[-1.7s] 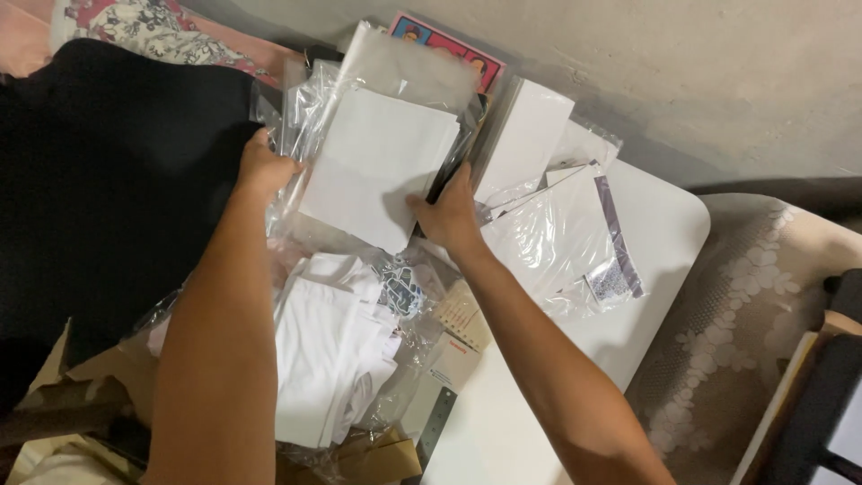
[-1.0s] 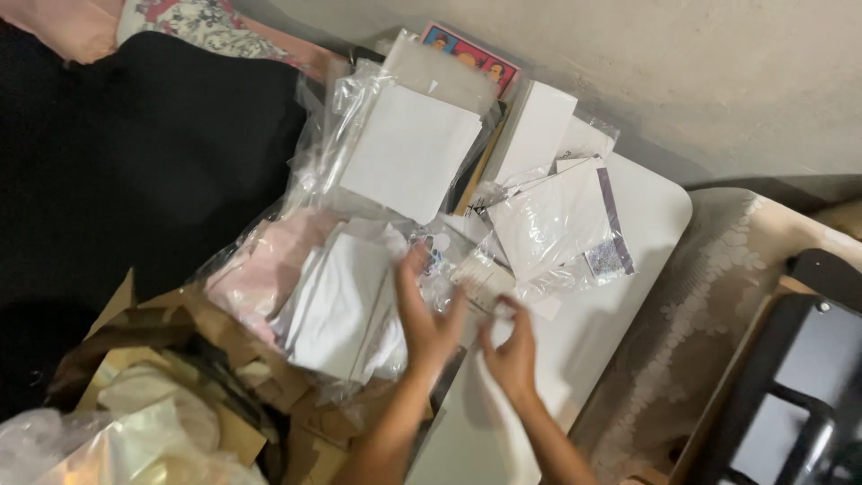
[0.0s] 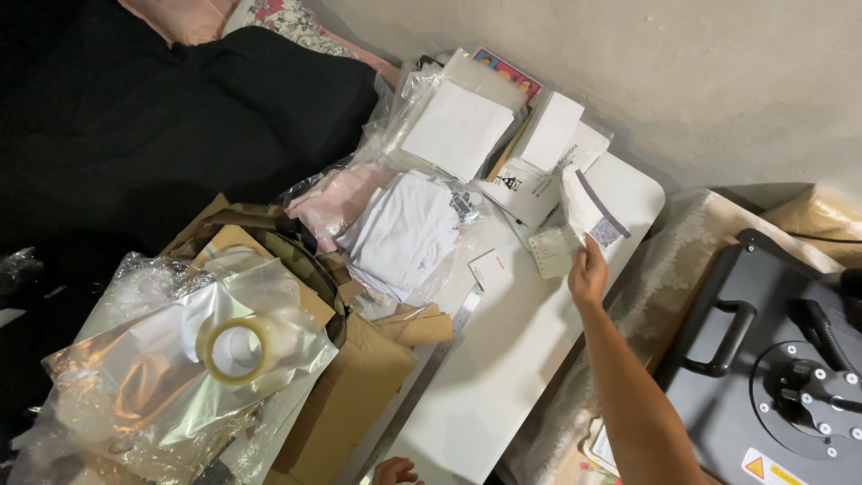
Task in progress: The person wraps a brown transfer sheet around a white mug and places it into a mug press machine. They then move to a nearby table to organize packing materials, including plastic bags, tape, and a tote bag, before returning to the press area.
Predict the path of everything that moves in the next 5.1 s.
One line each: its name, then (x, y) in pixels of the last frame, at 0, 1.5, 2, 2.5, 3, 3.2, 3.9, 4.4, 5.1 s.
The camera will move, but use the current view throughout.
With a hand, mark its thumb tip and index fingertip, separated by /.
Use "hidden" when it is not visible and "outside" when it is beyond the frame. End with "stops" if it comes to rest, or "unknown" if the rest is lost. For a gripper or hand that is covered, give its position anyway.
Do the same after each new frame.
white plastic packet with purple stripe: (590, 213) (464, 136) stops
roll of clear packing tape: (238, 350) (238, 350) (238, 350) (250, 330) (390, 382) (471, 377) (503, 357) (505, 354) (499, 349)
flat pack of clear shiny plastic bags: (189, 364) (189, 364) (189, 364) (189, 364) (241, 349) (260, 345) (326, 186) (468, 105) (455, 105)
left hand: (409, 466)/(410, 461) (433, 458)/(430, 453) (384, 482)/(378, 469) outside (176, 409)/(139, 413) (175, 398)/(151, 408) (300, 206)/(300, 216) (421, 124)/(411, 137) (286, 447)/(281, 443)
right hand: (584, 249)/(580, 234) (518, 234)/(536, 225) (406, 413)/(400, 409) (288, 353)/(264, 328) (410, 417)/(412, 397) (479, 407)/(481, 388) (499, 387)/(503, 374) (501, 391)/(501, 377) (476, 369)/(484, 346)

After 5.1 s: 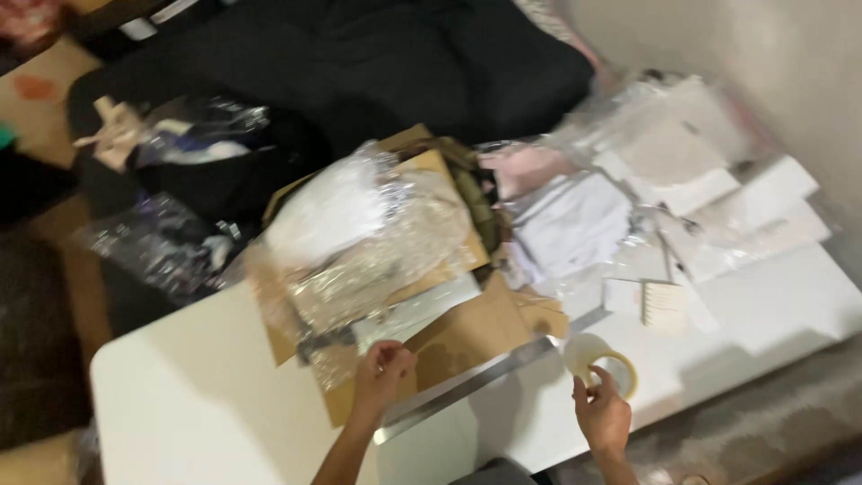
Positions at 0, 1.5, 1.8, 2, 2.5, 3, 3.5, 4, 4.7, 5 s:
sheet of bubble wrap: (357, 256) (694, 148) (717, 220) stops
bagged bundle of white cloth: (330, 213) (330, 213) (320, 215) (324, 212) (329, 194) (402, 245) (593, 296) (690, 189) (683, 196) (683, 196)
printed beige tote bag on cardboard backing: (384, 263) (384, 263) (384, 263) (384, 263) (384, 263) (384, 263) (384, 263) (384, 263) (373, 238) (375, 237)
left hand: (410, 354)/(404, 349) (322, 283)/(287, 258) (343, 258)/(310, 202) (343, 253)/(318, 190) (319, 223)/(309, 194) (379, 265)/(370, 226) (553, 335)/(523, 280) (469, 377)/(470, 357) (328, 279)/(302, 290) (320, 282)/(297, 290)
right hand: (577, 381)/(593, 366) (811, 251)/(792, 226) (812, 333)/(787, 300) (771, 328)/(781, 295) (708, 336)/(724, 341) (561, 353)/(551, 299) (595, 313)/(614, 299) (698, 209)/(721, 216) (496, 285)/(496, 265) (450, 254)/(480, 225)

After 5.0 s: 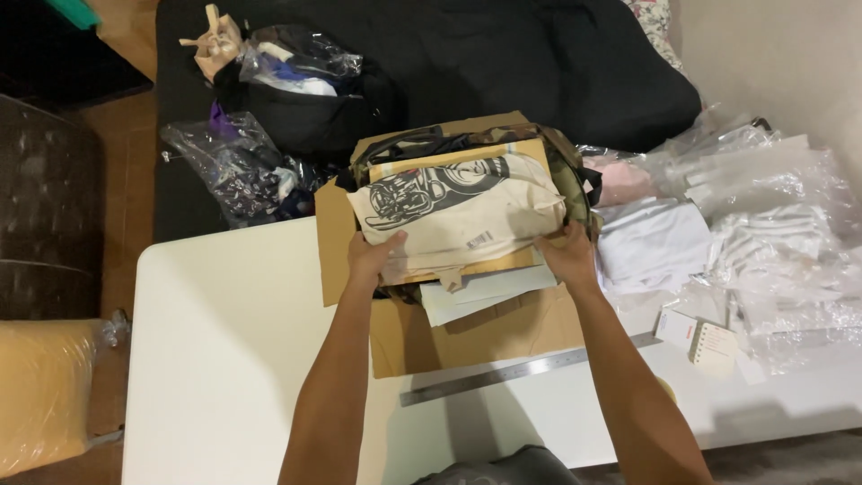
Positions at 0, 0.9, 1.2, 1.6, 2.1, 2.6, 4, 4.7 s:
printed beige tote bag on cardboard backing: (458, 209) (445, 249) (342, 338) (359, 388) (553, 321) (807, 226) (766, 240) (766, 240)
left hand: (403, 237)/(372, 239) (358, 252)/(348, 258) (258, 353)/(260, 350) (273, 403)/(273, 395) (478, 272)/(469, 255) (542, 286)/(512, 263) (458, 324)/(448, 315) (457, 232)/(454, 230)
right hand: (534, 243)/(566, 225) (521, 275)/(546, 275) (422, 364)/(448, 344) (455, 418)/(456, 379) (615, 431)/(622, 405) (825, 317)/(828, 306) (808, 329)/(841, 370) outside/(562, 466)

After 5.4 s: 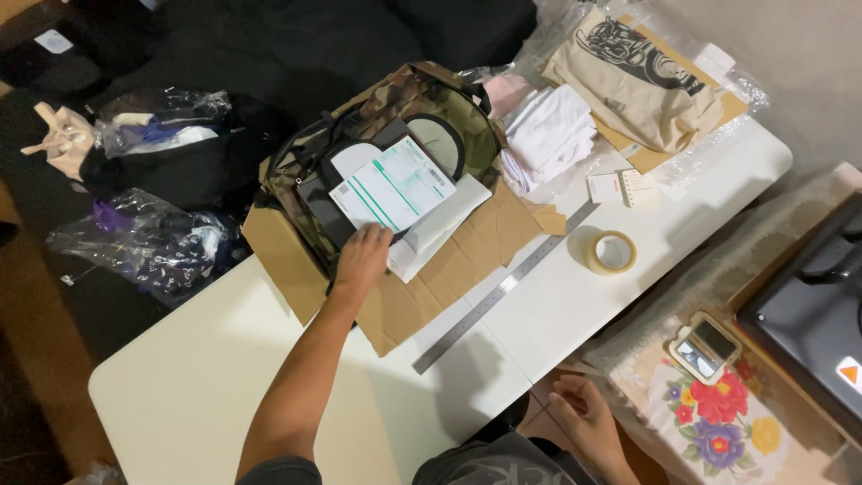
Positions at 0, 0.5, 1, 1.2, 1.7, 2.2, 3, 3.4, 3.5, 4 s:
folded white paper sheet: (439, 228) (453, 207) (426, 189) (450, 220) (475, 251) hidden hidden hidden hidden hidden
left hand: (381, 239)/(385, 231) (428, 238)/(429, 230) (397, 198)/(393, 194) (433, 248)/(418, 227) (611, 452)/(615, 424) outside (759, 395)/(752, 370) (747, 432)/(733, 403) (766, 437)/(750, 407) outside
right hand: (554, 393)/(558, 382) (576, 412)/(578, 403) (645, 469)/(646, 460) outside outside outside outside outside outside outside

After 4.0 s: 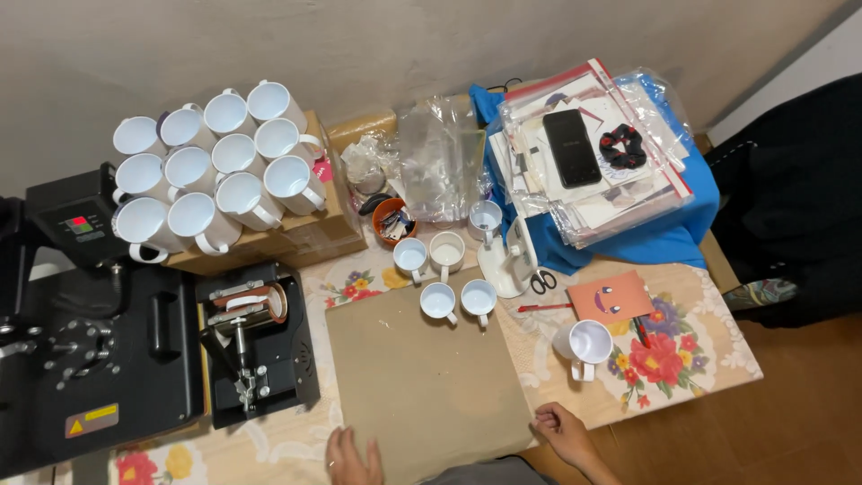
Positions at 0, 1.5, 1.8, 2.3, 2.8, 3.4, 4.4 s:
stack of bagged papers with phone and scrunchie: (586, 155) (586, 155) (595, 156) (595, 159) (593, 145) (549, 141) (584, 173)
left hand: (371, 436)/(348, 424) (542, 191)/(521, 179) (619, 172)/(554, 144) (608, 170)/(553, 150) (563, 163)/(527, 146) (548, 146)/(531, 133) (586, 169)/(545, 142)
right hand: (532, 422)/(535, 416) (614, 246)/(629, 236) (622, 214)/(648, 219) (614, 208)/(626, 206) (613, 194)/(634, 181) (568, 219)/(578, 201) (516, 232)/(516, 233)

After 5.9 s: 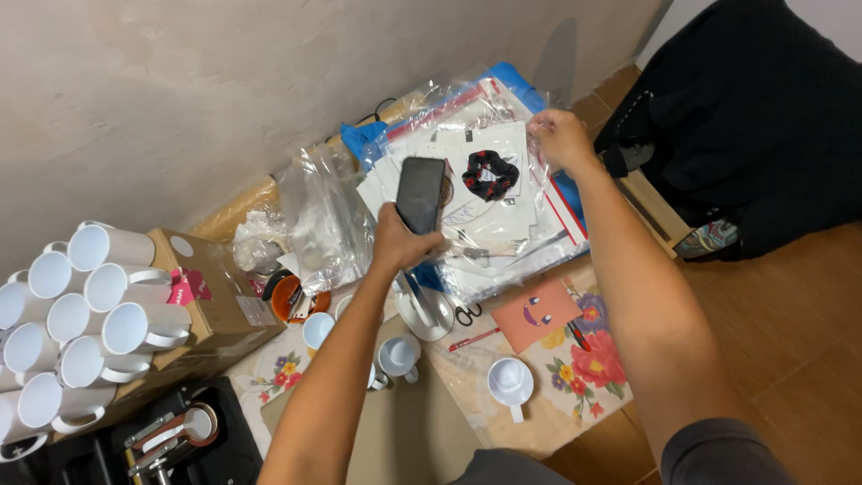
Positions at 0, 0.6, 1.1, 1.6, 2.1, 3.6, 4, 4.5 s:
stack of bagged papers with phone and scrunchie: (478, 195) (467, 198) (475, 205) (479, 173) (480, 169) (476, 170) (469, 172) (469, 172)
left hand: (441, 245)/(404, 217) (470, 267)/(433, 256) (462, 248)/(416, 233) (452, 192)/(421, 141) (454, 204)/(424, 160) (462, 213)/(416, 180) (408, 318)/(368, 292) outside
right hand: (530, 127)/(528, 122) (523, 197)/(550, 178) (523, 237)/(536, 211) (471, 243)/(490, 244) (516, 235)/(529, 242) (497, 243)/(499, 246) (528, 299)/(538, 282) (417, 440)/(419, 424)

